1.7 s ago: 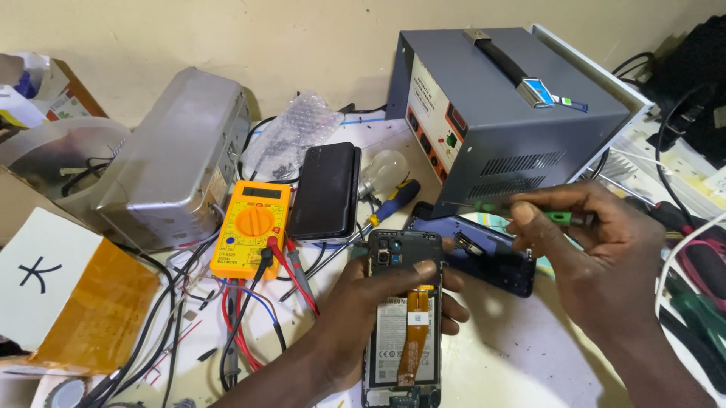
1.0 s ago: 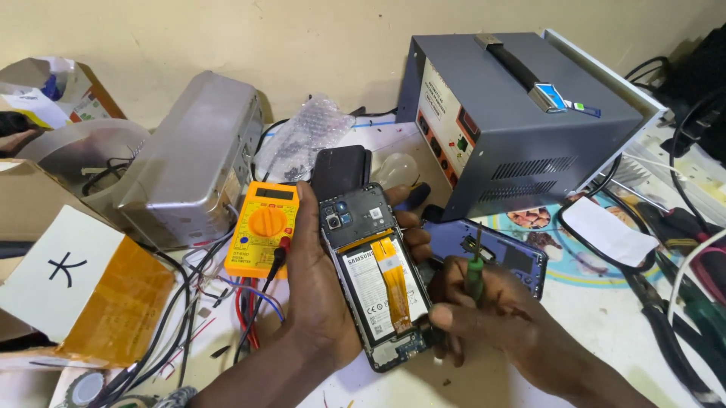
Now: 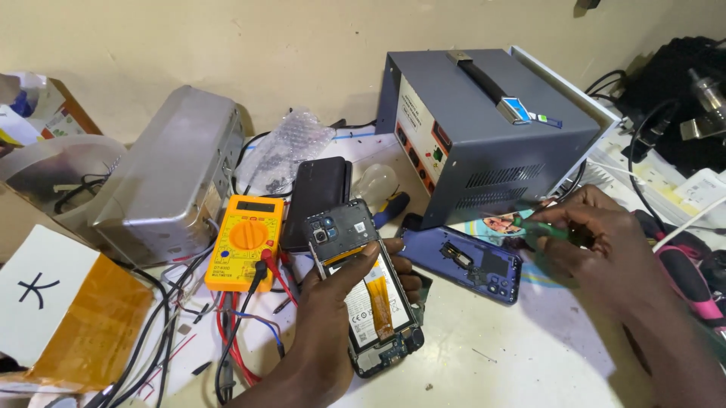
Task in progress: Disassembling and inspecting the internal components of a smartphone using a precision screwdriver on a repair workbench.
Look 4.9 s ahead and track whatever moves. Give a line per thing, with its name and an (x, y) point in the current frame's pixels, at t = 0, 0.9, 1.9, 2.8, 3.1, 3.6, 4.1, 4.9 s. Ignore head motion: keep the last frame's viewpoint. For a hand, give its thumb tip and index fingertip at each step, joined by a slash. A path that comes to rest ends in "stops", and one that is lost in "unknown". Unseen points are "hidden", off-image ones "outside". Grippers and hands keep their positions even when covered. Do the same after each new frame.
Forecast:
opened Samsung smartphone: (364, 288) (399, 315) (401, 321) (394, 320) (394, 319) (392, 315) (398, 316) (388, 304)
green precision screwdriver: (544, 231) (520, 238) (583, 214) (510, 246) (500, 228) (498, 218) (498, 217) (531, 215)
black plastic motherboard cover: (341, 228) (400, 257) (403, 266) (402, 259) (399, 256) (398, 253) (403, 255) (382, 241)
left hand: (375, 246)/(399, 242) (422, 268)/(432, 272) (427, 277)/(425, 235) (380, 233)/(418, 232) (396, 242)/(417, 222) (372, 229)/(415, 228) (378, 232)/(418, 227) (371, 222)/(414, 233)
right hand: (538, 242)/(530, 228) (522, 257)/(512, 229) (574, 224)/(581, 194) (505, 243)/(513, 238) (497, 238)/(486, 239) (487, 221)/(483, 212) (491, 225)/(489, 212) (517, 232)/(522, 210)

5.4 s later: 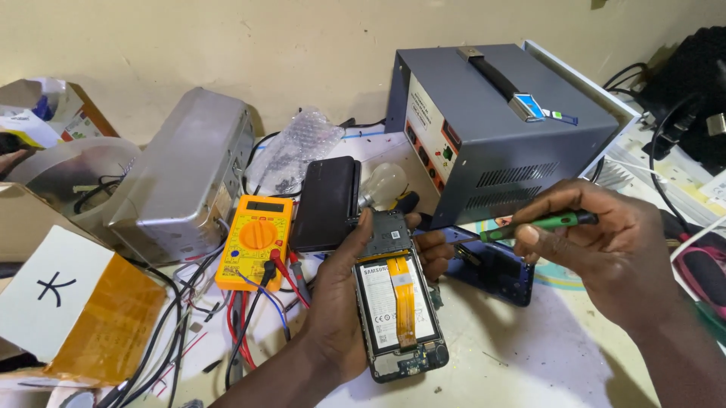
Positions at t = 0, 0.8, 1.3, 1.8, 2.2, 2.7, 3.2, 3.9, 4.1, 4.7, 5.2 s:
opened Samsung smartphone: (397, 296) (395, 309) (394, 309) (397, 309) (407, 316) (405, 317) (405, 316) (394, 309) (395, 305) (406, 298) (390, 318)
green precision screwdriver: (531, 227) (512, 253) (508, 261) (505, 255) (510, 259) (503, 254) (502, 253) (529, 236) (528, 235) (547, 214) (516, 254)
black plastic motherboard cover: (385, 233) (392, 247) (390, 246) (390, 246) (399, 252) (398, 253) (397, 253) (388, 246) (387, 242) (399, 238) (388, 255)
left hand: (367, 213)/(417, 220) (348, 218)/(432, 234) (349, 215)/(430, 235) (351, 218)/(424, 236) (357, 223)/(424, 243) (359, 224)/(427, 249) (356, 225)/(423, 248) (345, 221)/(426, 236) (340, 218)/(425, 231) (359, 214)/(433, 229) (348, 226)/(424, 250)
right hand: (521, 238)/(520, 221) (491, 255)/(497, 244) (485, 261)/(493, 252) (477, 265)/(481, 251) (494, 255)/(483, 247) (492, 261)/(487, 245) (489, 269)/(489, 245) (512, 252)/(513, 235) (513, 251)/(514, 235) (535, 215)/(536, 207) (490, 258)/(494, 250)

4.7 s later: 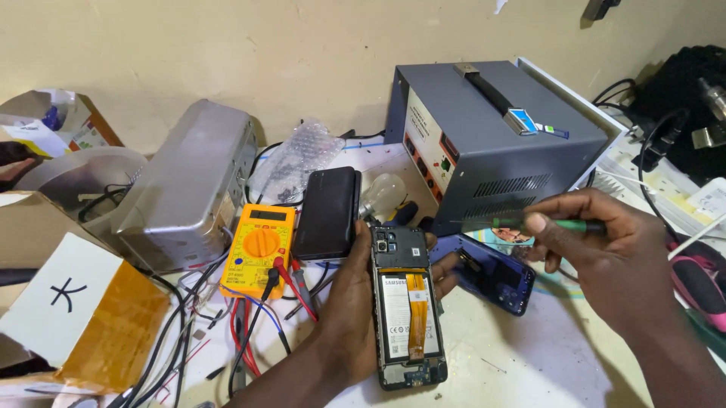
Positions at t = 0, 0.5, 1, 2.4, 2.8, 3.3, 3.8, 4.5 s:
opened Samsung smartphone: (407, 306) (392, 325) (395, 326) (397, 326) (405, 330) stops
green precision screwdriver: (542, 224) (514, 263) (479, 271) (479, 265) (489, 254) (492, 249) (496, 248) (505, 254)
black plastic motherboard cover: (400, 247) (390, 264) (395, 266) (402, 269) (408, 274) stops
left hand: (361, 224)/(433, 239) (351, 235)/(425, 259) (356, 235)/(427, 254) (369, 234)/(429, 249) (382, 240)/(432, 241) stops
right hand: (531, 225)/(532, 217) (488, 267)/(492, 258) (461, 279)/(462, 260) (459, 273)/(459, 254) (479, 248)/(475, 254) (484, 259)/(474, 247) (490, 256)/(478, 247) (491, 269)/(491, 249)

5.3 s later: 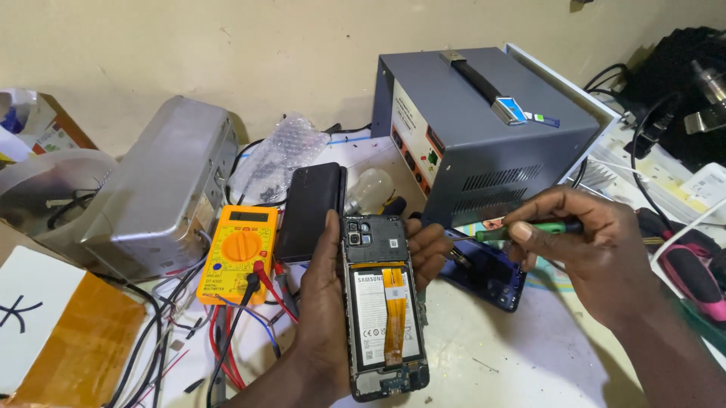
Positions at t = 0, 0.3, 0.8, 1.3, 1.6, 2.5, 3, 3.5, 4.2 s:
opened Samsung smartphone: (382, 306) (386, 310) (385, 325) (379, 320) (381, 318) (383, 321) (384, 321) (388, 327) (394, 322)
green precision screwdriver: (522, 231) (553, 221) (567, 234) (529, 290) (522, 289) (525, 278) (523, 287) (511, 274) (500, 354)
black plastic motherboard cover: (374, 239) (377, 245) (386, 258) (375, 256) (378, 256) (380, 259) (381, 261) hidden hidden
left hand: (330, 214)/(416, 224) (336, 219)/(416, 222) (343, 228)/(426, 241) (325, 227)/(419, 241) (327, 227)/(421, 241) (329, 231)/(425, 241) (329, 231)/(424, 246) (337, 239)/(426, 254) (344, 230)/(441, 246)
right hand: (514, 234)/(510, 223) (529, 223)/(526, 213) (551, 233)/(531, 211) (469, 287)/(467, 282) (462, 287)/(465, 279) (473, 273)/(465, 274) (465, 285)/(466, 283) (465, 269)/(462, 270) (480, 359)/(499, 389)

